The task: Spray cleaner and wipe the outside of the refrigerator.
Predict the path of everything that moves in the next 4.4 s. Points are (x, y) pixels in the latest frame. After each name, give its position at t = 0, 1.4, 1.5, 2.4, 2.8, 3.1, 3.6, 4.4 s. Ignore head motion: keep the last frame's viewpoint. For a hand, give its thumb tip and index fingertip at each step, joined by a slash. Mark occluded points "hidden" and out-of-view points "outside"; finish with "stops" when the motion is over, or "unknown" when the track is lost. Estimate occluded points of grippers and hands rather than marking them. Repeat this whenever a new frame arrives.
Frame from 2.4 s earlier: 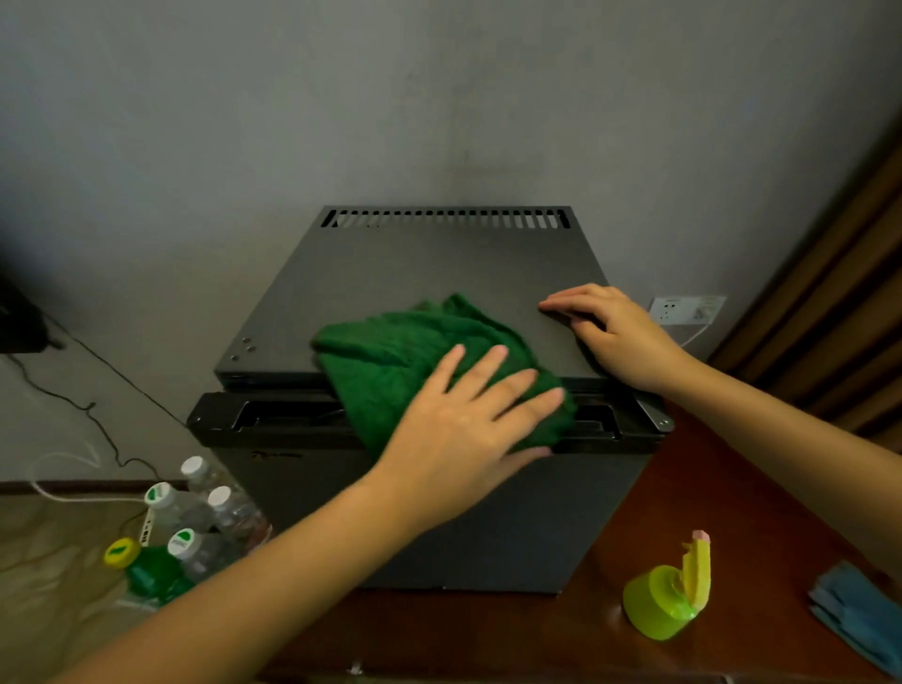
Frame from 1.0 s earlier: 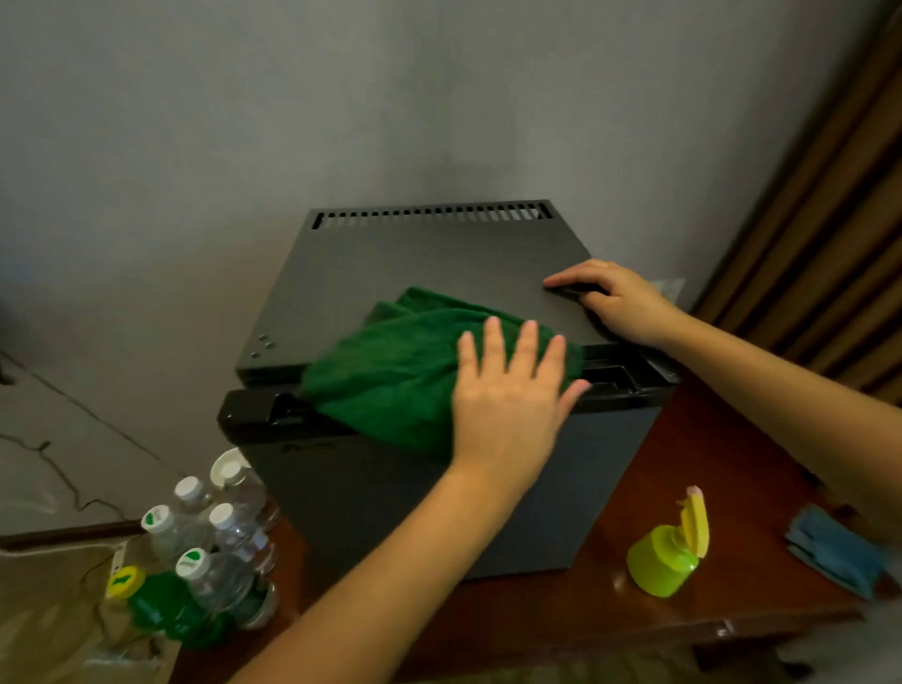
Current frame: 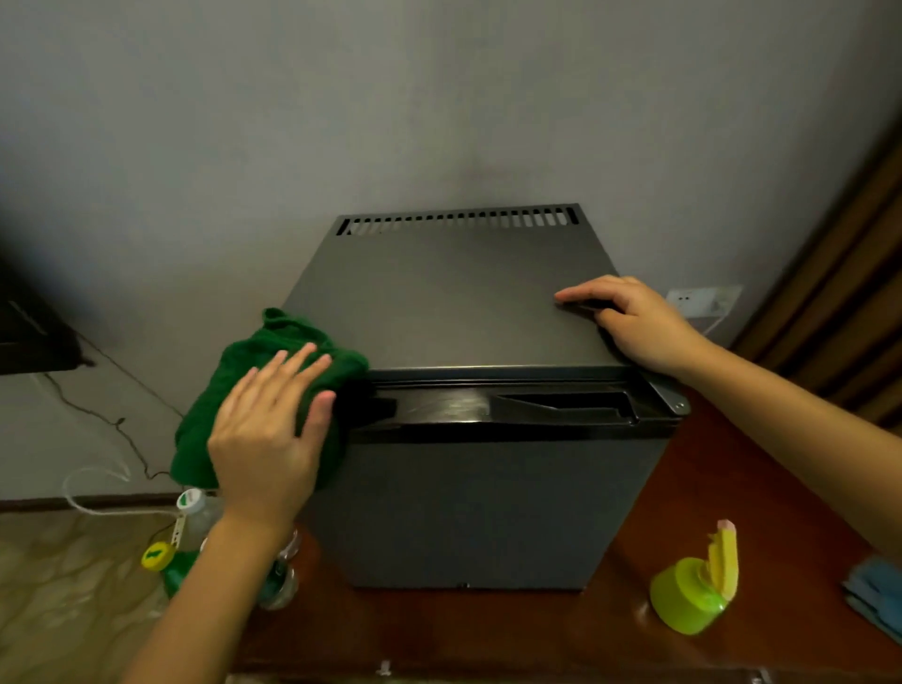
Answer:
green cleaning cloth: (265, 388) (746, 545) (722, 570) (686, 628) (697, 623) (694, 632) (687, 646) (717, 644)
yellow-green spray bottle: (696, 585) (696, 585) (696, 585) (746, 480) (755, 418) (756, 388) (781, 512) (739, 531)
left hand: (317, 376)/(300, 356) (671, 526)/(709, 517) (672, 548)/(693, 527) (637, 598)/(642, 569) (648, 592)/(668, 569) (647, 597)/(668, 575) (643, 612)/(643, 590) (672, 615)/(677, 598)
right hand: (606, 314)/(558, 295) (741, 440)/(726, 387) (770, 502)/(763, 438) (732, 436)/(710, 398) (733, 362)/(711, 341) (731, 333)/(710, 320) (759, 489)/(743, 465) (752, 529)/(745, 480)

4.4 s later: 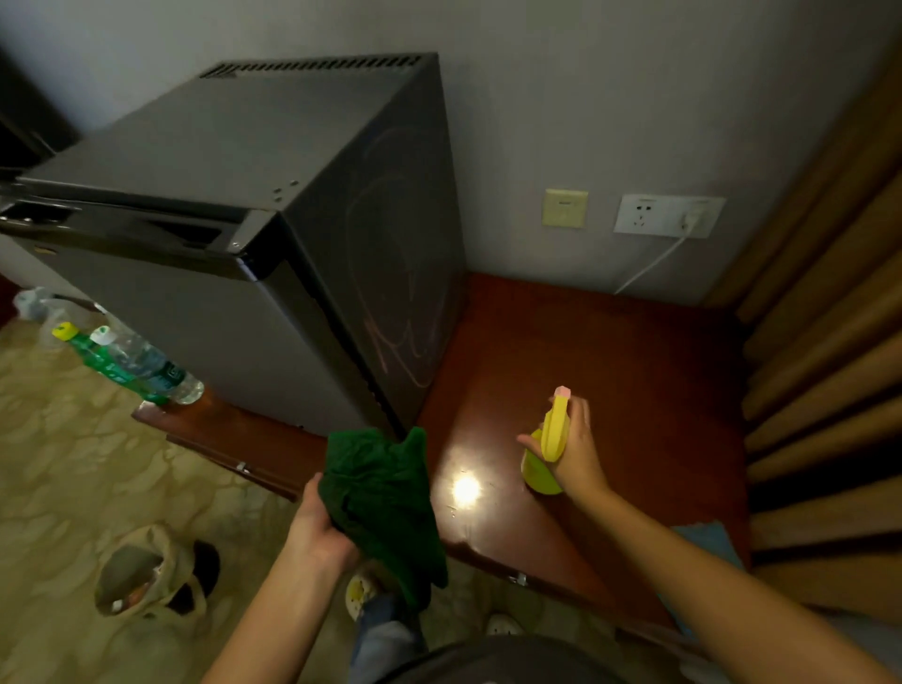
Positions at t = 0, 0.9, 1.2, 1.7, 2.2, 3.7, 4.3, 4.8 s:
green cleaning cloth: (385, 505) (462, 385) (478, 350) (340, 246) (384, 231) (347, 215) (351, 288) (384, 373)
yellow-green spray bottle: (547, 451) (572, 440) stops
left hand: (341, 466)/(381, 464) (446, 358)/(485, 343) (288, 109)/(306, 87) (295, 155)/(317, 130) stops
right hand: (516, 440)/(553, 401) (479, 382)/(468, 323) (486, 303)/(471, 291) (310, 248)/(312, 192) (359, 236)/(374, 186) (321, 208)/(320, 170) (340, 276)/(358, 253) (390, 333)/(396, 323)

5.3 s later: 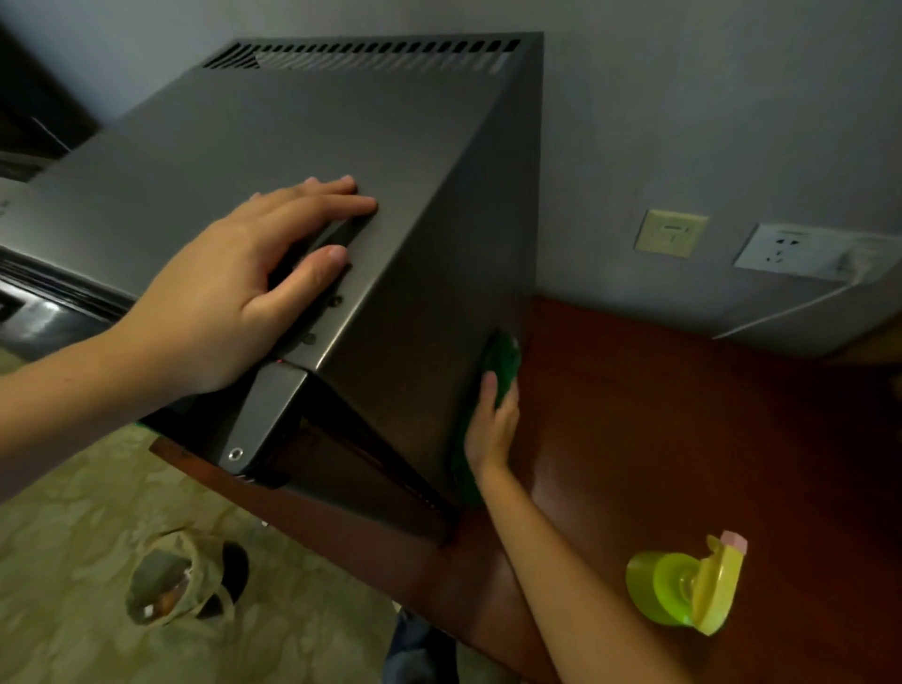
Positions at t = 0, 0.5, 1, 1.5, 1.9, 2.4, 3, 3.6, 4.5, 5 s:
green cleaning cloth: (479, 409) (474, 480) (507, 338) (485, 317) (496, 390) (532, 295) (526, 336) (458, 491) (468, 435) (537, 245)
left hand: (337, 242)/(369, 192) (334, 242)/(369, 191) (337, 242)/(371, 190) (349, 251)/(393, 196) (392, 293)/(426, 321) (392, 296)/(409, 339) (391, 298)/(409, 340) (400, 288)/(458, 246) (388, 280)/(415, 307) unknown
right hand: (491, 367)/(508, 347) (477, 454)/(493, 412) (517, 314)/(533, 286) (484, 288)/(509, 238) (510, 355)/(521, 339) (535, 264)/(545, 242) (526, 307)/(540, 285) (457, 459)/(483, 422) (463, 403)/(490, 365) (536, 211)/(549, 184)

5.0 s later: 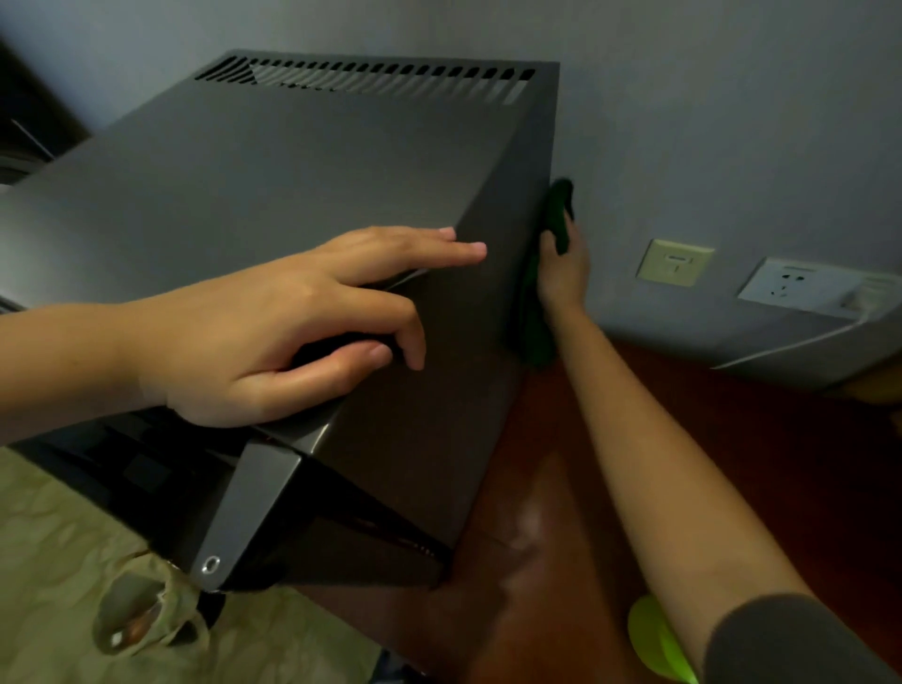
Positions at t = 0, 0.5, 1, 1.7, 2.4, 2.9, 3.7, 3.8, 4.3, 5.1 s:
green cleaning cloth: (541, 275) (500, 486) (499, 545) (417, 582) (452, 657) (441, 642) (459, 676) (459, 682) (534, 521) (506, 329)
right hand: (542, 240)/(555, 213) (485, 466)/(492, 440) (485, 514)/(474, 437) (402, 580)/(393, 506) (439, 584)/(437, 524) (425, 595)/(438, 539) (434, 579)/(435, 559) (424, 578)/(420, 553) (525, 440)/(533, 328) (501, 331)/(523, 294)

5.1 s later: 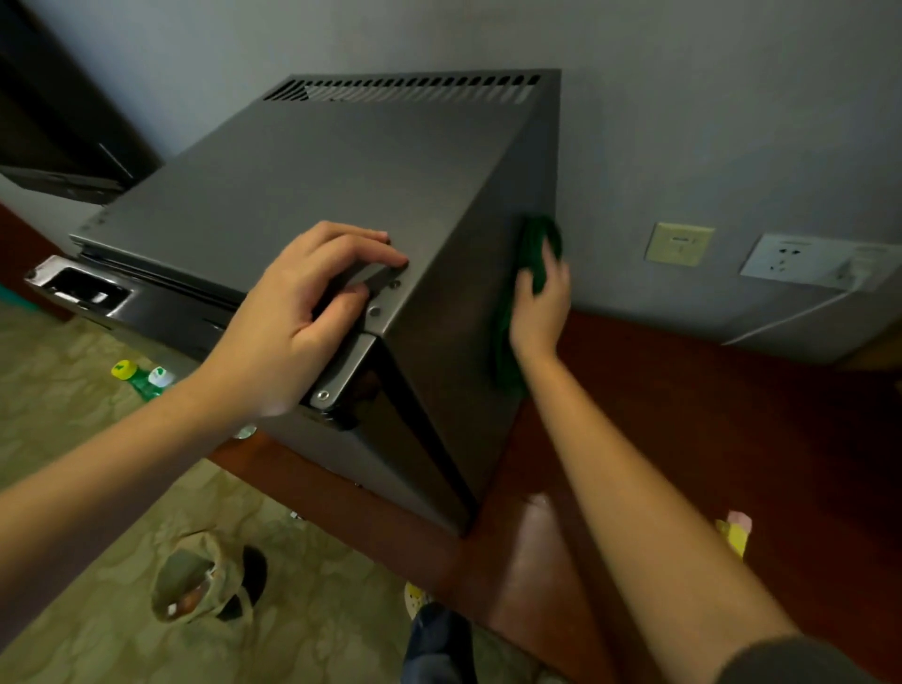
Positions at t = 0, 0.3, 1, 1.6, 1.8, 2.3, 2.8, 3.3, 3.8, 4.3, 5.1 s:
green cleaning cloth: (521, 296) (421, 393) (477, 480) (534, 392) (515, 452) (412, 465) (513, 213) (600, 425) outside outside (455, 340)
yellow-green spray bottle: (733, 537) (733, 537) (733, 537) (733, 537) (733, 537) (733, 537) (733, 537) (733, 537) (733, 537) (759, 674) hidden
left hand: (362, 283)/(402, 261) (361, 287)/(400, 263) (352, 290)/(389, 262) (353, 284)/(387, 259) (355, 288)/(389, 261) (359, 286)/(398, 261) (363, 281)/(403, 261) (406, 293)/(414, 260) (646, 537)/(654, 467) (745, 628)/(711, 502) (298, 597)/(326, 518)
right hand: (517, 297)/(536, 266) (412, 413)/(407, 365) (483, 433)/(500, 401) (539, 351)/(546, 340) (520, 407)/(530, 392) (399, 484)/(407, 424) (517, 196)/(529, 146) (598, 364)/(580, 331) outside outside/(868, 621) (397, 237)/(347, 176)

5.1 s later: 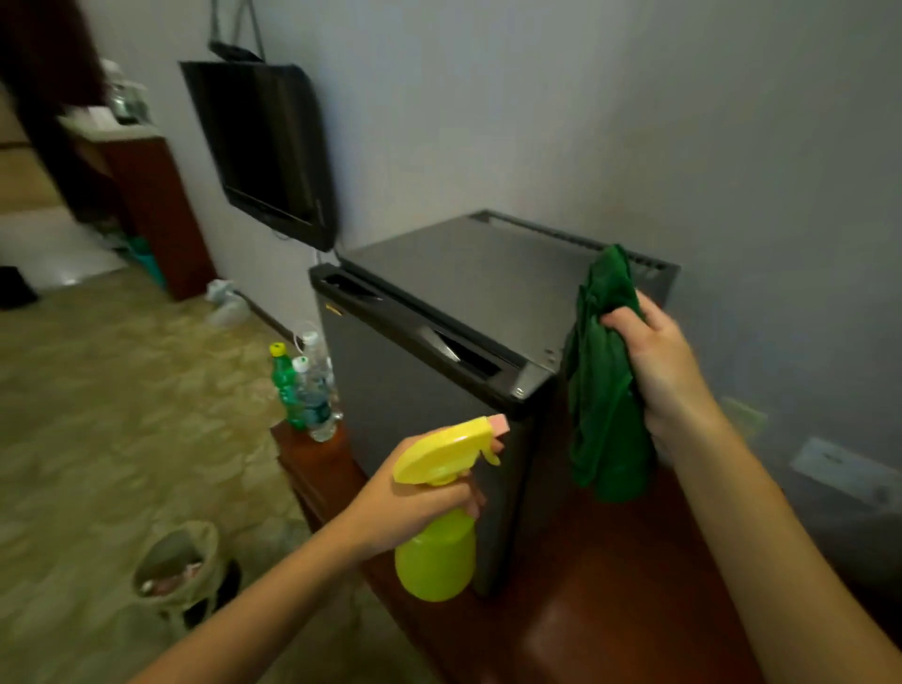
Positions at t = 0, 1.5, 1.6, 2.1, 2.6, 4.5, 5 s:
green cleaning cloth: (609, 378) (421, 229) (422, 233) (407, 233) (388, 240) hidden hidden
yellow-green spray bottle: (440, 519) (225, 233) (249, 235) (303, 244) (305, 231) (394, 321) (401, 331)
left hand: (473, 490)/(498, 453) (261, 227)/(274, 221) (283, 236)/(290, 221) (328, 249)/(320, 241) (329, 233)/(323, 228) (401, 324)/(421, 312) (407, 332)/(418, 323)
right hand: (598, 316)/(585, 282) (414, 188)/(408, 205) (418, 189)/(413, 205) (421, 195)/(411, 206) (407, 200)/(404, 206) unknown

